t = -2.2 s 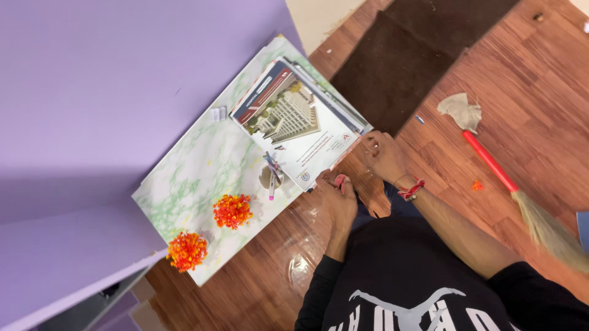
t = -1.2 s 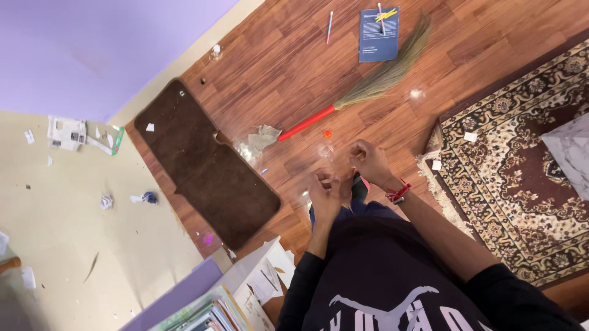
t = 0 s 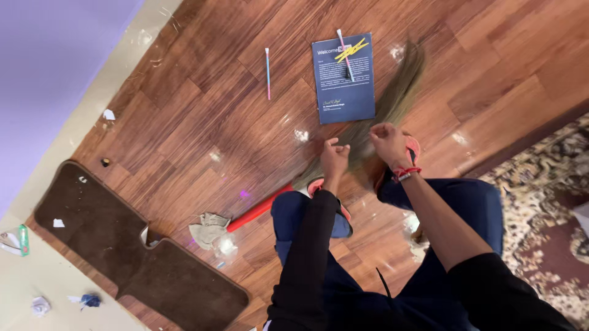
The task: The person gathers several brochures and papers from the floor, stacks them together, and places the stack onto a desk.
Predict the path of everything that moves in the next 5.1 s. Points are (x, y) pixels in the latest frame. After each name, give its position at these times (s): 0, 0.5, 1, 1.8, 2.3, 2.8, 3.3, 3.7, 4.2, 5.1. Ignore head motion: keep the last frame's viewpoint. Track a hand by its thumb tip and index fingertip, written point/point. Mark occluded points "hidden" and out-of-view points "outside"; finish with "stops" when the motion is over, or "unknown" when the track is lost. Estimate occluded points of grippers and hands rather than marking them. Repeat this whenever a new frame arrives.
blue Welcome Note brochure bundle: (343, 79) (346, 81) (341, 87) (355, 132) (368, 208) (356, 304) outside outside outside outside
pink and blue pen with white cap: (346, 55) (346, 55) (343, 64) (322, 68) stops
yellow clothespins clipped together: (352, 50) (352, 50) (349, 58) (337, 48) stops
small black cap: (347, 74) (347, 74) (343, 81) (333, 69) stops
left hand: (349, 146)/(337, 141) (331, 102)/(312, 99) (327, 106)/(325, 103) (333, 153)/(330, 148) (335, 224)/(323, 216) (334, 319)/(316, 298) outside outside outside outside
right hand: (373, 137)/(375, 133) (364, 96)/(380, 89) (363, 101)/(369, 99) (378, 145)/(380, 140) (408, 217)/(405, 196) (420, 286)/(408, 257) outside outside outside outside

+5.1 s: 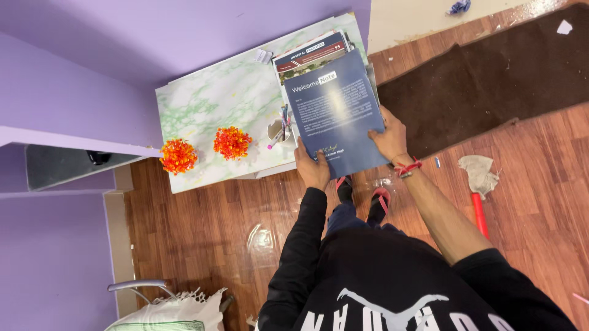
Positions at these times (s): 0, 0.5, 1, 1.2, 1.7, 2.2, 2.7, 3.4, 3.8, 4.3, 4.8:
blue Welcome Note brochure bundle: (337, 114) (320, 99) (315, 98) (322, 98) (342, 110) hidden hidden hidden hidden hidden hidden
pink and blue pen with white cap: (582, 299) (582, 299) (582, 299) (582, 299) (582, 299) (582, 299) (582, 299) (582, 299) (582, 299) (582, 299) outside
left hand: (318, 151)/(297, 136) (315, 136)/(288, 123) (333, 144)/(314, 125) (358, 148)/(353, 126) (456, 221)/(468, 206) (522, 297)/(537, 296) outside outside outside (561, 281)/(561, 276) (564, 313)/(561, 310)
right hand: (369, 130)/(373, 103) (354, 113)/(359, 83) (359, 121)/(368, 101) (379, 134)/(388, 122) (473, 230)/(486, 229) (535, 309)/(541, 313) outside outside outside (564, 285)/(559, 288) (561, 311)/(557, 311)

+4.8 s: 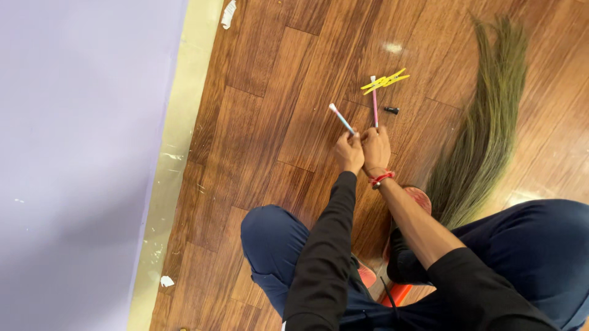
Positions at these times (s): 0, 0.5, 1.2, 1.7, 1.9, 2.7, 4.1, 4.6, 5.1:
pink and blue pen with white cap: (342, 120) (357, 116) (353, 175) hidden hidden hidden hidden hidden hidden
pink and blue pen with white cap: (375, 103) (362, 107) (377, 157) hidden hidden hidden outside hidden outside
left hand: (357, 134)/(354, 131) (373, 134)/(370, 135) (385, 197)/(376, 198) unknown
right hand: (359, 138)/(363, 140) (372, 135)/(376, 136) (392, 209)/(402, 206) unknown

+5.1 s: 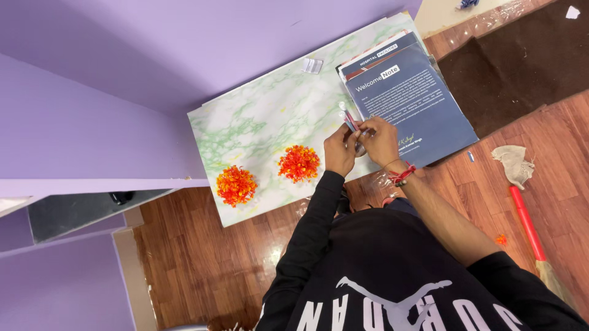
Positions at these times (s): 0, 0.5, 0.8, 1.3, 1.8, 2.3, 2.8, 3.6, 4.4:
pink and blue pen with white cap: (348, 122) (358, 133) (363, 131) (363, 131) (363, 131) hidden hidden hidden hidden
pink and blue pen with white cap: (350, 117) (365, 132) (369, 132) (369, 132) (369, 132) hidden hidden hidden hidden
left hand: (358, 133)/(359, 125) (361, 137)/(361, 123) (367, 137)/(365, 121) (430, 167)/(440, 159) (524, 238)/(536, 235) (588, 289)/outside outside outside outside
right hand: (360, 133)/(360, 127) (367, 136)/(365, 127) (371, 139)/(375, 120) (434, 172)/(434, 169) (516, 239)/(516, 237) (577, 288)/(575, 288) outside outside outside

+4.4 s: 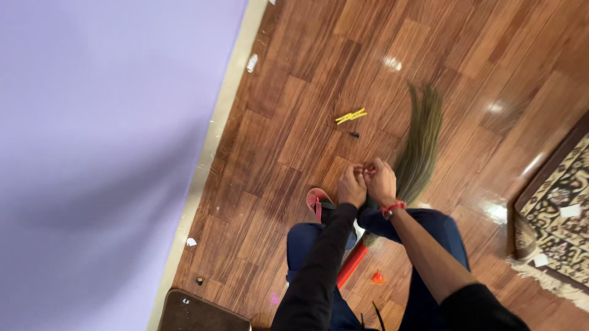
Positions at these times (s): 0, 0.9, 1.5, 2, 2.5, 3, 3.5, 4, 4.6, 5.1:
yellow clothespins clipped together: (351, 116) (344, 121) (345, 120) (347, 161) (327, 248) (283, 294) outside outside (207, 278) (207, 280)
left hand: (360, 173)/(359, 168) (348, 122)/(346, 120) (348, 122)/(344, 122) (346, 161)/(353, 158) (332, 254)/(331, 236) (281, 305)/(289, 283) outside/(216, 328) outside (205, 284)/(210, 281) (204, 284)/(208, 278)
right hand: (365, 172)/(368, 167) (350, 120)/(349, 113) (346, 126)/(352, 121) (345, 167)/(347, 164) (328, 263)/(332, 244) (294, 311)/(291, 294) outside outside (204, 283)/(202, 279) (208, 276)/(207, 272)

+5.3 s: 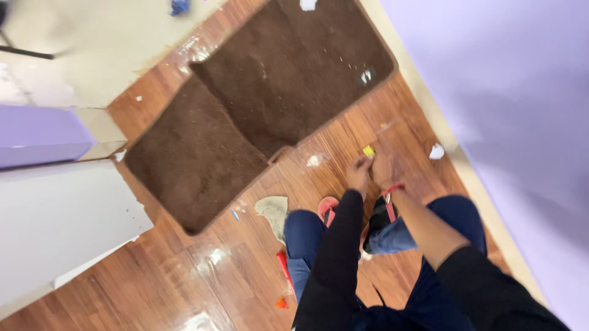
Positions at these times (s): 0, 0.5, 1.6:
yellow clothespins clipped together: (368, 151) (328, 271) outside
left hand: (372, 158)/(371, 156) (334, 284)/(329, 272) outside
right hand: (373, 167)/(377, 163) (330, 282)/(331, 265) outside

